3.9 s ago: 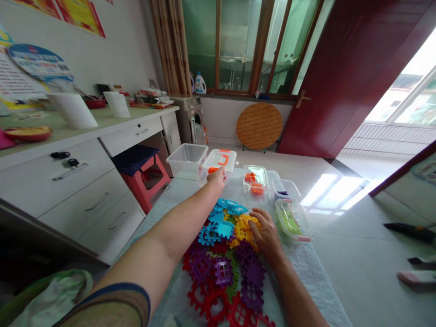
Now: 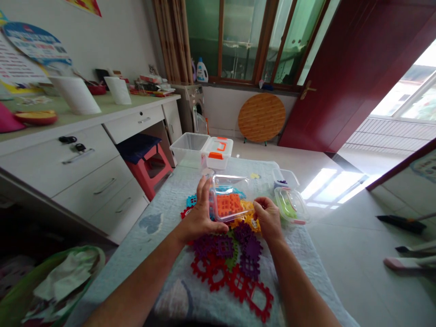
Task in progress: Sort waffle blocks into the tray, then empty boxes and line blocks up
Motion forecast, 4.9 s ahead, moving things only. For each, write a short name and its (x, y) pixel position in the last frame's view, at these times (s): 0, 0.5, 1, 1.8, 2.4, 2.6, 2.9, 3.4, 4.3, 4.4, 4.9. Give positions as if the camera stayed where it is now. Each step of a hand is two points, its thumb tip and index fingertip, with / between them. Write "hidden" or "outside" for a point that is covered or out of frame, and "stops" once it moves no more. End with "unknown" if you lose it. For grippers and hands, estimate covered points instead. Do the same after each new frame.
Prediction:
small clear container: (231, 200) (229, 202) (227, 202) (225, 197) (216, 193) (217, 189) (206, 191) (206, 190) (221, 205) (221, 205) (227, 203)
clear flat lid: (232, 195) (231, 197) (228, 197) (228, 194) (238, 193) (245, 215) (256, 205) (246, 196) (229, 196) stops
bunch of orange waffle blocks: (228, 205) (225, 206) (225, 207) (225, 202) (218, 197) (217, 195) (206, 191) (221, 208) stops
left hand: (226, 229)/(213, 179) (229, 220)/(213, 180) (230, 220)/(213, 179) (233, 211)/(212, 180) (227, 207)/(206, 178) (221, 206)/(198, 177) (199, 202)/(201, 183) (188, 202)/(206, 196) (224, 239)/(199, 193) (220, 230)/(199, 194) (214, 207)/(209, 192)
right hand: (253, 202)/(255, 204) (254, 205)/(254, 198) (256, 204)/(254, 194) (241, 208)/(239, 207) (232, 214)/(229, 217) (247, 211)/(245, 214) (260, 204)/(258, 207) (254, 207)/(255, 208) (240, 212)/(243, 196) (238, 213)/(243, 195) (246, 210)/(253, 190)

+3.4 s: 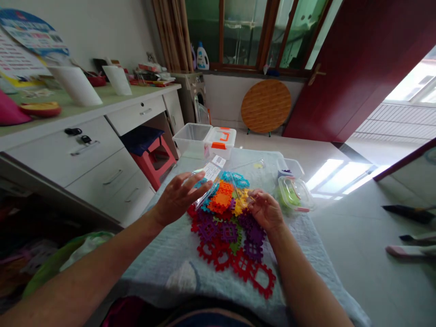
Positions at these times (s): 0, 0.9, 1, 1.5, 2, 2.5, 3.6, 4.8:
small clear container: (210, 178) (225, 192) (225, 192) (231, 190) (251, 155) hidden (244, 148) (244, 148)
clear flat lid: (249, 184) (232, 184) (232, 185) (233, 184) (254, 149) hidden (245, 143) (245, 143)
left hand: (192, 191)/(209, 184) (228, 224)/(203, 181) (224, 215)/(203, 182) (218, 194)/(213, 181) (241, 155)/(238, 156) unknown
right hand: (258, 195)/(258, 196) (243, 200)/(246, 184) (242, 200)/(247, 183) (250, 197)/(256, 178) (269, 187)/(270, 179) (263, 189)/(264, 180) (260, 190)/(260, 182) (296, 193)/(297, 195)

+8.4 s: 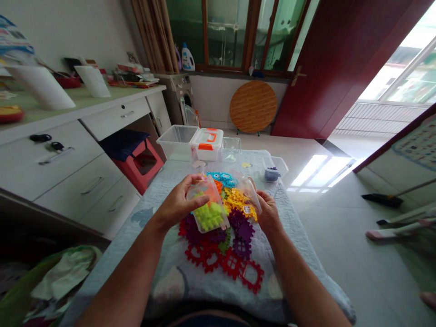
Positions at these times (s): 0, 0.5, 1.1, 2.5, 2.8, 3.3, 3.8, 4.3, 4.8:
clear container with pink clips: (208, 205) (213, 200) (187, 189) (214, 203) (212, 202) (214, 199) (213, 198) (210, 192) (237, 159)
clear rounded lid with handle: (251, 194) (250, 196) (244, 198) (214, 199) (211, 198) (213, 196) (213, 193) (211, 186) (239, 156)
bunch of lime green waffle blocks: (209, 215) (215, 205) stops
left hand: (209, 197)/(204, 182) (226, 188)/(213, 172) (177, 195)/(173, 169) (202, 207)/(206, 183) (197, 206)/(203, 179) (202, 197)/(203, 178) (201, 196)/(201, 179) (199, 180)/(203, 168) (193, 162)/(198, 158)
right hand: (252, 193)/(249, 195) (250, 194)/(250, 199) (246, 194)/(246, 198) (232, 202)/(237, 182) (240, 196)/(235, 190) (239, 194)/(235, 184) (236, 203)/(234, 179) (224, 213)/(225, 172) (234, 180)/(246, 157)

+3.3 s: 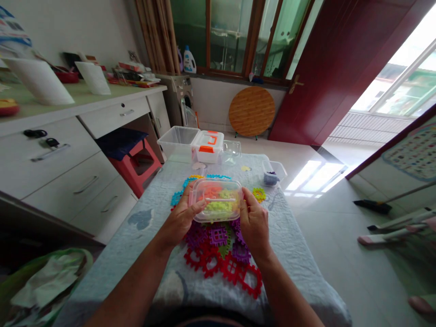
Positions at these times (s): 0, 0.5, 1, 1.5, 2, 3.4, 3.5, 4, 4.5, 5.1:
clear container with pink clips: (216, 203) (215, 201) (212, 195) (238, 163) (252, 147) (248, 152) stops
clear rounded lid with handle: (216, 199) (215, 196) (214, 189) (240, 160) (254, 145) (249, 149) stops
open translucent tub: (274, 173) (274, 173) (274, 173) (274, 173) (274, 173) (274, 173) (274, 173) (275, 175) (248, 174) (211, 185)
bunch of dark purple waffle blocks: (270, 177) (270, 177) (270, 177) (270, 177) (270, 177) (270, 177) (270, 177) (270, 177) (245, 179) (213, 187)
left hand: (205, 200)/(206, 181) (204, 199)/(204, 182) (202, 182)/(205, 171) (196, 165)/(199, 160) (186, 182)/(186, 181) (188, 185)/(186, 182) (188, 185)/(187, 182) (188, 186)/(188, 182) (212, 210)/(214, 194) (204, 191)/(207, 186)
right hand: (242, 198)/(237, 187) (238, 207)/(236, 183) (226, 217)/(228, 176) (235, 184)/(247, 161) (243, 152)/(261, 151) (244, 167)/(248, 156) (253, 170)/(256, 161) (269, 180)/(271, 176) (249, 193)/(246, 195) (223, 212)/(215, 207)

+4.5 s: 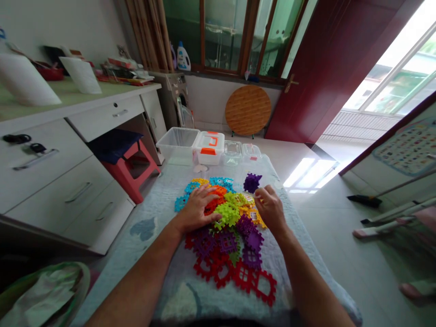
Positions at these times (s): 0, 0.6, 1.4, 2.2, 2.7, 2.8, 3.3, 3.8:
bunch of orange waffle blocks: (215, 197) (215, 197) (215, 197) (215, 197) (215, 197) (215, 197) (215, 197) (205, 202)
open translucent tub: (255, 177) (219, 190) (219, 192) (272, 170) (270, 172) (270, 171) (271, 169) (271, 168)
bunch of dark purple waffle blocks: (252, 183) (220, 192) (220, 191) (211, 197) (215, 197) (216, 198) (213, 196) (206, 195)
left hand: (221, 216)/(220, 199) (211, 196)/(213, 190) (211, 200)/(209, 181) (215, 200)/(210, 180) (218, 201)/(214, 188) (218, 204)/(216, 188) (209, 192)/(207, 188) (203, 207)/(195, 196)
right hand: (257, 197)/(254, 199) (233, 218)/(224, 213) (224, 212)/(237, 178) (278, 172)/(277, 173) (264, 180)/(284, 172) (264, 178)/(285, 171) (264, 176)/(284, 170) (221, 228)/(219, 198)

